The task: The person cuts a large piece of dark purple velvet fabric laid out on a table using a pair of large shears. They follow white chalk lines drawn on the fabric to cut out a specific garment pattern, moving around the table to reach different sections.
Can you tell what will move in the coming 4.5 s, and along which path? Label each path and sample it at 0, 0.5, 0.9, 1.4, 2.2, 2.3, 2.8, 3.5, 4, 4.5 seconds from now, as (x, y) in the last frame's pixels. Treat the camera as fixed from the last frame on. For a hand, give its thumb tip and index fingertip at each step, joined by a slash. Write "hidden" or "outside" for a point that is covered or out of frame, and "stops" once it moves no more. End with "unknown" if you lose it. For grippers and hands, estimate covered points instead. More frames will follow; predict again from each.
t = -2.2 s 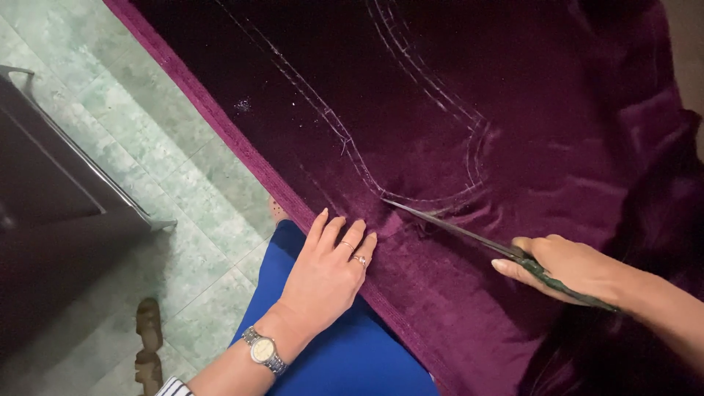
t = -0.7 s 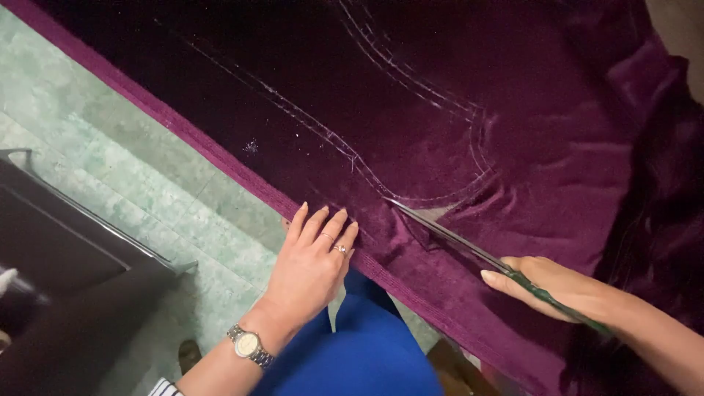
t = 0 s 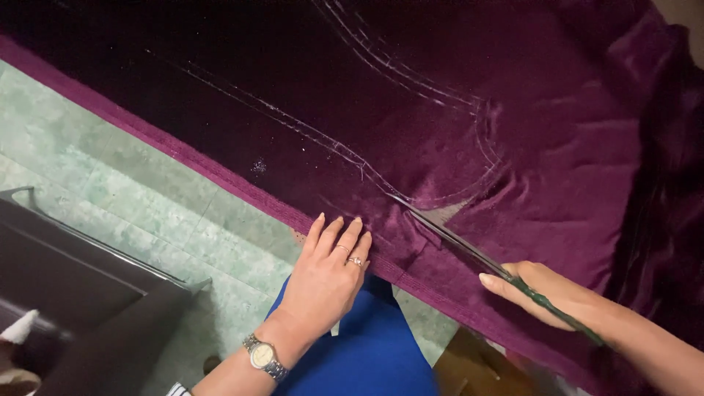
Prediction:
large metal shears with green handles: (497, 270) (480, 271) (469, 272) (453, 261) (453, 257) (455, 256) (449, 233) (437, 214) (440, 213) (422, 198)
left hand: (366, 258)/(369, 234) (313, 225)/(318, 202) (310, 225)/(317, 204) (307, 226)/(316, 203) (301, 232)/(315, 202) stops
right hand: (480, 280)/(518, 289) (463, 278)/(495, 295) (452, 280)/(486, 297) (442, 274)/(460, 291) (437, 266)/(465, 282) (439, 264)/(462, 280) (435, 245)/(464, 255) (420, 228)/(447, 242) (426, 229)/(453, 238) (406, 212)/(440, 217)

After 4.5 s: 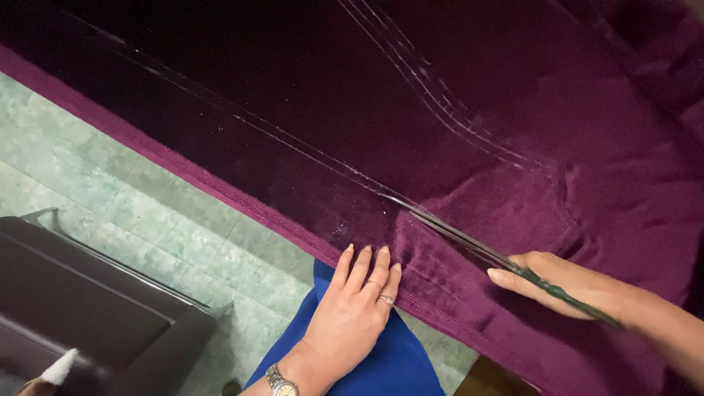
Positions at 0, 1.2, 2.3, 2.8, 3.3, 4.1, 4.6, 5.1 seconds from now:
large metal shears with green handles: (506, 263) (483, 252) (461, 238) (437, 225) (406, 208) (377, 192) (368, 186) (358, 180)
left hand: (386, 299)/(399, 266) (301, 252)/(302, 225) (279, 237)/(278, 211) (277, 237)/(276, 210) (273, 235)/(274, 208) (266, 239)/(272, 207) (261, 236)/(271, 204) (251, 234)/(261, 200)
right hand: (490, 277)/(527, 284) (471, 267)/(506, 276) (449, 256)/(478, 266) (425, 240)/(461, 251) (394, 223)/(433, 232) (363, 205)/(403, 215) (351, 199)/(389, 209) (345, 196)/(384, 206)

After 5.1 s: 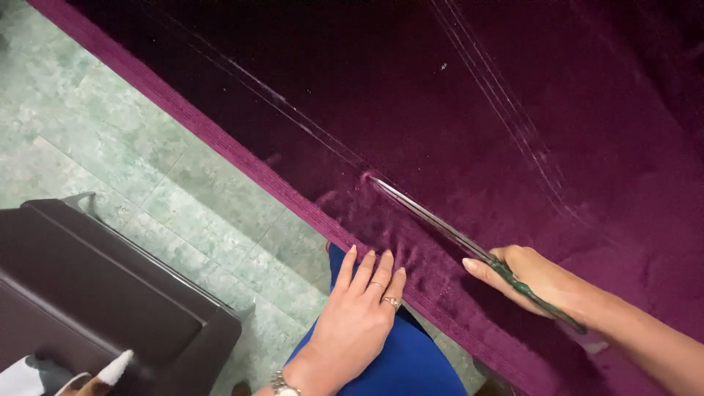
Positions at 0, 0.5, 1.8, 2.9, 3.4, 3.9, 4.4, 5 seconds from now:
large metal shears with green handles: (480, 252) (464, 241) (436, 227) (383, 188) (365, 172) (354, 166) (333, 151) (308, 132)
left hand: (390, 297)/(400, 265) (290, 217)/(293, 192) (282, 214)/(288, 183) (270, 213)/(285, 181) (269, 219)/(286, 186) (243, 190)/(247, 150) (152, 110)/(152, 79) (149, 110)/(150, 76)
right hand: (465, 265)/(506, 283) (456, 257)/(482, 270) (421, 239)/(455, 249) (369, 200)/(407, 212) (348, 185)/(387, 199) (337, 179)/(374, 193) (319, 165)/(357, 173) (294, 145)/(335, 157)

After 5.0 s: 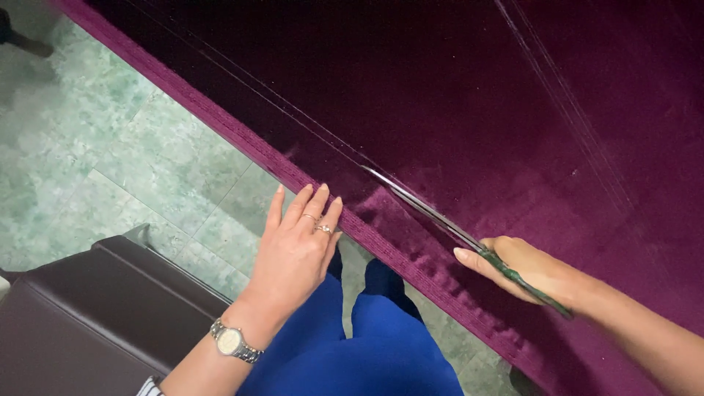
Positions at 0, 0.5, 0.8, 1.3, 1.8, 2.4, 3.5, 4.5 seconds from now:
large metal shears with green handles: (469, 241) (450, 226) (450, 228) (423, 209) (408, 195) (402, 195) (381, 181) (382, 177)
left hand: (339, 231)/(340, 200) (338, 231)/(339, 198) (332, 229)/(336, 197) (322, 228)/(334, 196) (318, 227)/(331, 197) (291, 214)/(301, 175) (202, 135)/(204, 102) (204, 132)/(204, 100)
right hand: (456, 253)/(500, 268) (438, 240)/(480, 256) (434, 240)/(480, 249) (409, 223)/(450, 236) (394, 213)/(433, 224) (389, 217)/(416, 221) (368, 195)/(394, 212) (370, 192)/(392, 208)

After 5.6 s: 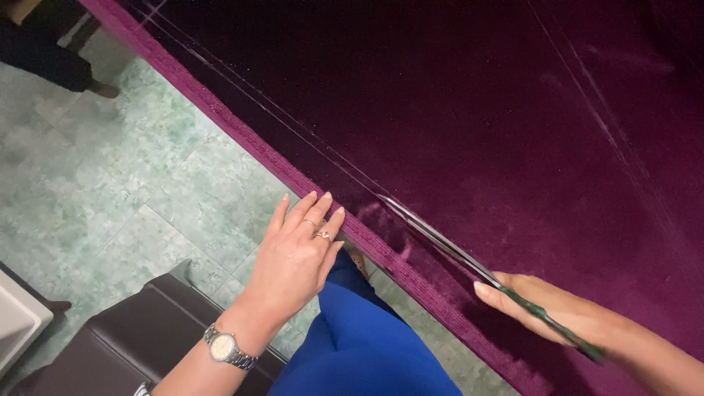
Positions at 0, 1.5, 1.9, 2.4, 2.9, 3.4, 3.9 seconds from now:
large metal shears with green handles: (489, 278) (455, 252) (454, 252) (449, 252) (432, 238) (424, 235) (410, 222)
left hand: (340, 243)/(342, 211) (338, 240)/(338, 205) (337, 240)/(336, 206) (275, 193)/(280, 158) (272, 188)/(278, 156) stops
right hand: (475, 289)/(509, 305) (447, 268)/(473, 283) (440, 263)/(476, 278) (435, 262)/(468, 279) (419, 252)/(448, 268) (408, 245)/(438, 264) (396, 235)/(432, 253)

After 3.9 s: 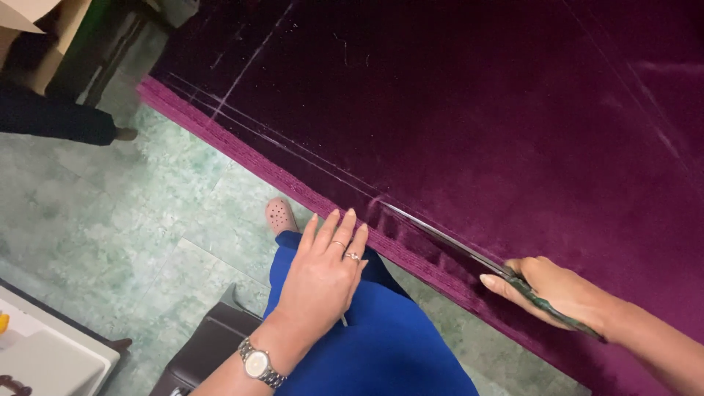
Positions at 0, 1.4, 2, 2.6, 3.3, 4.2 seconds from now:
large metal shears with green handles: (495, 266) (453, 242) (430, 227) (407, 215) (393, 206) (361, 188)
left hand: (365, 258)/(365, 225) (294, 208)/(294, 177) (294, 208)/(292, 176) (291, 209)/(290, 175) (232, 169)/(228, 137) (223, 169)/(222, 136)
right hand: (483, 280)/(523, 296) (440, 256)/(488, 265) (419, 241)/(464, 250) (393, 229)/(438, 243) (384, 224)/(412, 235) (350, 202)/(382, 218)

